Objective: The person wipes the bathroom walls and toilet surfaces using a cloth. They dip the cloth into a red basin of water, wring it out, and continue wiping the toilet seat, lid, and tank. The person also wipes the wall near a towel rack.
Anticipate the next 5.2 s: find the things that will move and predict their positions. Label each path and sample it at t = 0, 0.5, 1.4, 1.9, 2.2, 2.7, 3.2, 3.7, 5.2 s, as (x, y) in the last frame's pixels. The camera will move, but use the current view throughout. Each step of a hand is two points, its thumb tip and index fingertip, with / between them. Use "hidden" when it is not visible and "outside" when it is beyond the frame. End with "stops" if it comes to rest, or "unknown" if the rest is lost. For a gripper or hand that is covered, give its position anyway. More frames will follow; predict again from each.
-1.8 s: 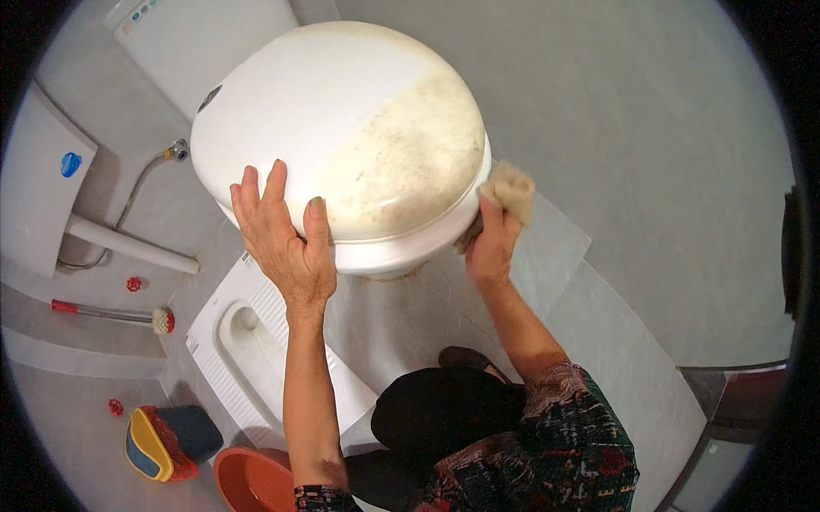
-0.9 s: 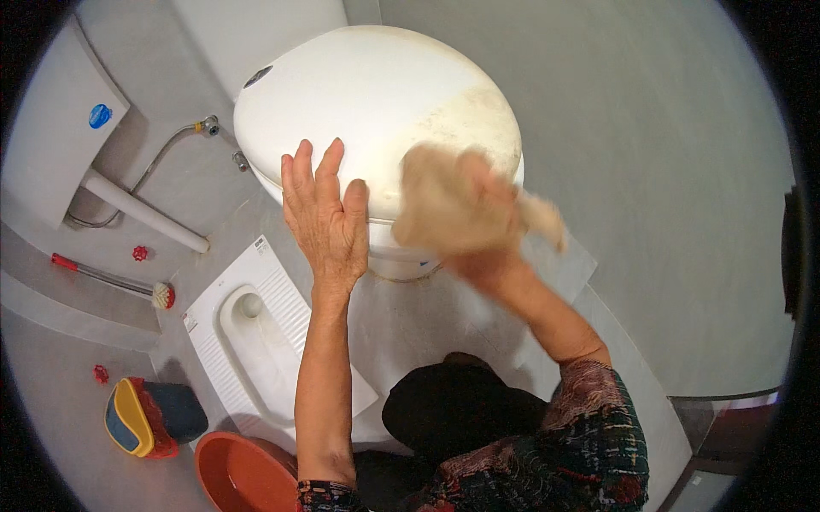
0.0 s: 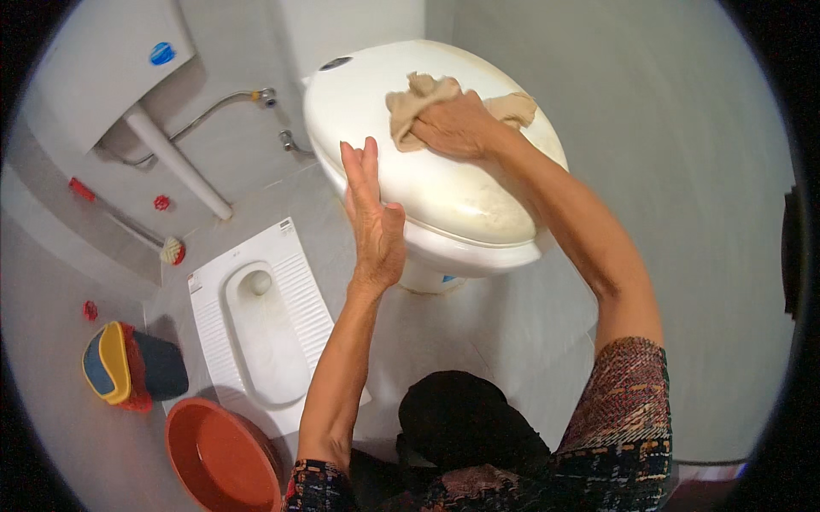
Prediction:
beige cleaning cloth: (433, 108) (387, 167) (320, 95) (470, 63) (489, 126) (497, 170) (491, 124) (389, 97) (535, 215)
left hand: (398, 210)/(348, 151) (412, 312)/(414, 299) (390, 446)/(385, 436) (411, 461)/(414, 457) (427, 456)/(428, 452) (361, 479)/(363, 474) (348, 314)/(327, 317) (422, 198)/(346, 223) (359, 339)/(355, 349)
right hand: (420, 129)/(427, 143) (371, 198)/(358, 182) (327, 86)/(329, 68) (486, 77)/(502, 68) (498, 138)/(527, 136) (500, 178)/(523, 194) (488, 124)/(502, 131) (356, 102)/(364, 101) (532, 240)/(524, 245)

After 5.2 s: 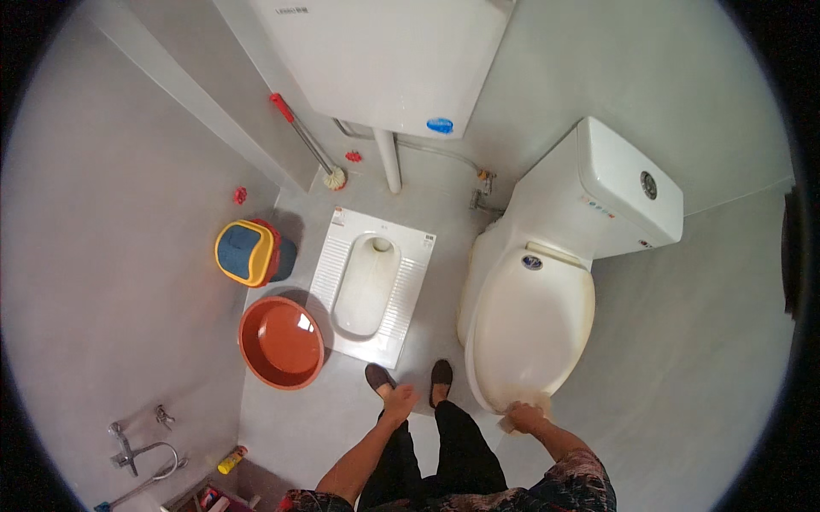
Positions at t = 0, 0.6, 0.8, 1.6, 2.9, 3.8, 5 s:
beige cleaning cloth: (527, 410) (387, 355) (415, 346) hidden (631, 67) (540, 109) (226, 346)
left hand: (421, 392)/(415, 386) (394, 372)/(391, 349) (400, 368)/(400, 359) (460, 310)/(457, 304) (454, 306)/(450, 303) (424, 322)/(423, 320) (217, 364)/(223, 361)
right hand: (511, 417)/(509, 412) (396, 347)/(393, 333) (406, 358)/(411, 329) unknown

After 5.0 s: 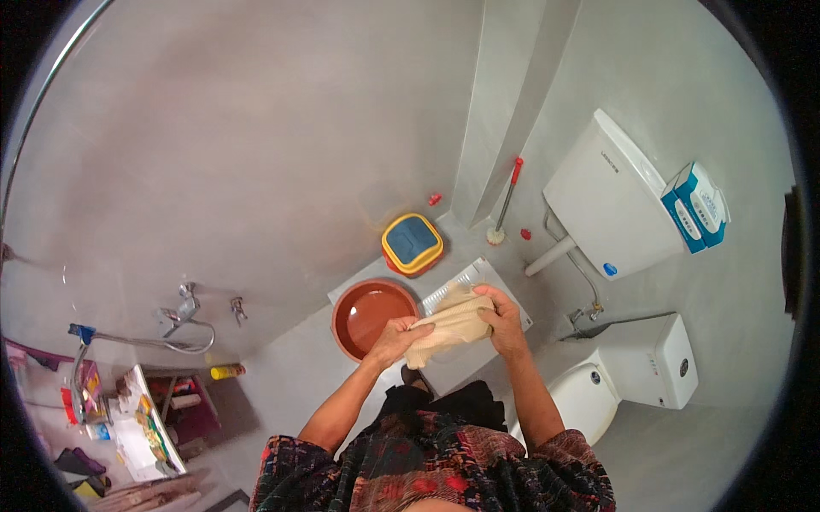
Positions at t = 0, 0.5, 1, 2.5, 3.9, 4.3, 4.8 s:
beige cleaning cloth: (451, 324) (404, 246) (432, 26) (342, 0) outside (432, 114) (347, 39)
left hand: (430, 331)/(428, 330) (388, 278)/(383, 265) (266, 67)/(234, 41) (259, 46)/(228, 24) (248, 57)/(212, 37) (255, 51)/(218, 31) (263, 45)/(222, 28)
right hand: (477, 314)/(473, 292) (425, 235)/(433, 221) (447, 7)/outside (326, 7)/outside outside (447, 94)/(459, 94) (326, 38)/(340, 13)

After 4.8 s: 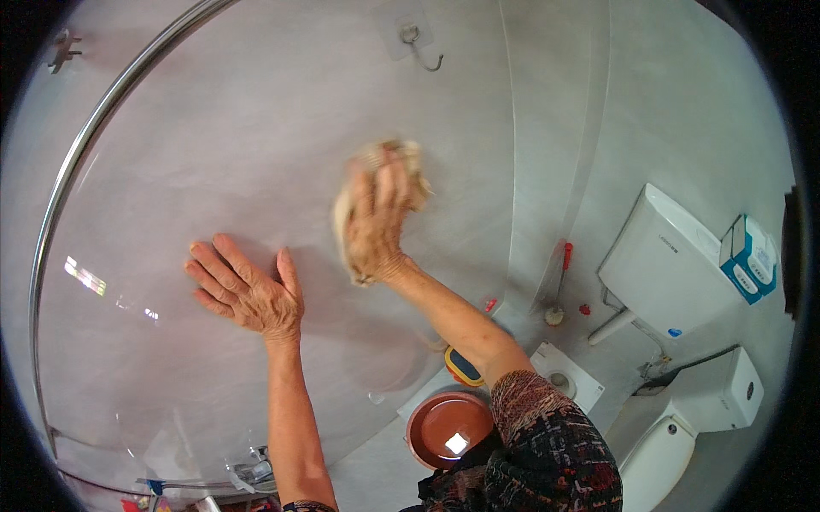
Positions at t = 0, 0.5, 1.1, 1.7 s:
beige cleaning cloth: (378, 205) (430, 162) (293, 95) (293, 121)
left hand: (277, 247)/(215, 236) (281, 252)/(219, 243) (302, 255)/(226, 241) (296, 246)/(235, 229)
right hand: (351, 206)/(359, 170) (422, 150)/(439, 112) (274, 108)/(253, 59) (265, 131)/(252, 109)

